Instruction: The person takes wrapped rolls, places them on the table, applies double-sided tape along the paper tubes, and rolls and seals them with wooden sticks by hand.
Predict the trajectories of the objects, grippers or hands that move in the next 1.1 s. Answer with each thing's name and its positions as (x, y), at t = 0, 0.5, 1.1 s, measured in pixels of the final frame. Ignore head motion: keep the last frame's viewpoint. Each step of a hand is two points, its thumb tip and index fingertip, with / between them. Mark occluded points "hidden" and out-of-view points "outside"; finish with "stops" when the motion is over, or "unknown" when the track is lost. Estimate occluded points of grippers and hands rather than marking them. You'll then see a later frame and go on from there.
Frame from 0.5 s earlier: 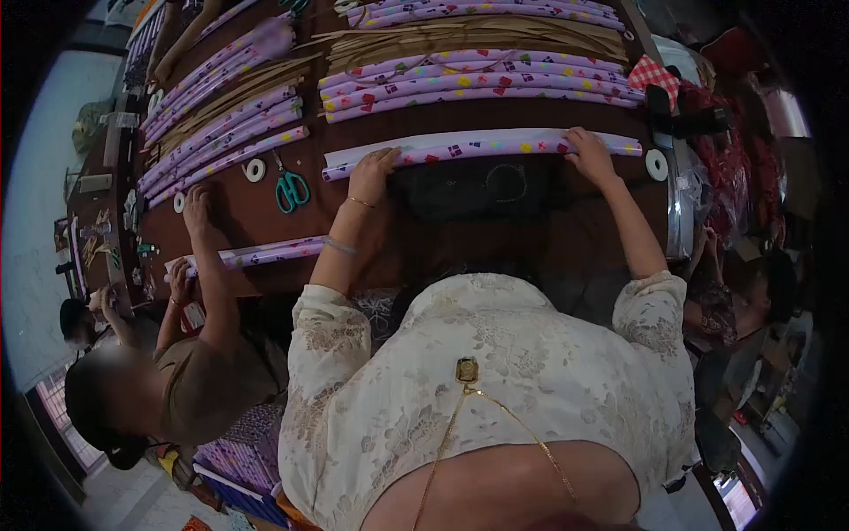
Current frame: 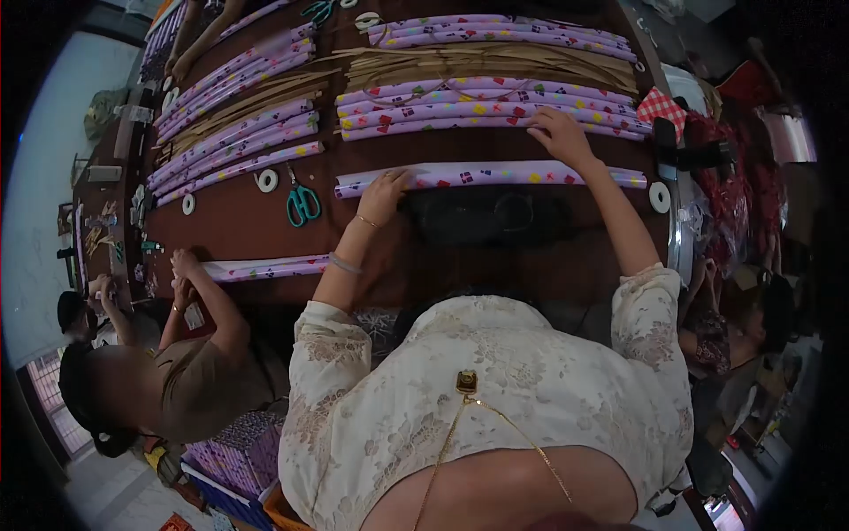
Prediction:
purple patterned wrapping paper roll: (492, 174) (497, 178) (478, 189)
thin brown strip: (486, 98) (461, 87) (460, 51)
left hand: (404, 192)/(410, 175) (409, 196)/(414, 179) (475, 169)/(481, 151)
right hand: (532, 132)/(530, 125) (479, 95)/(479, 92) (519, 53)/(513, 41)

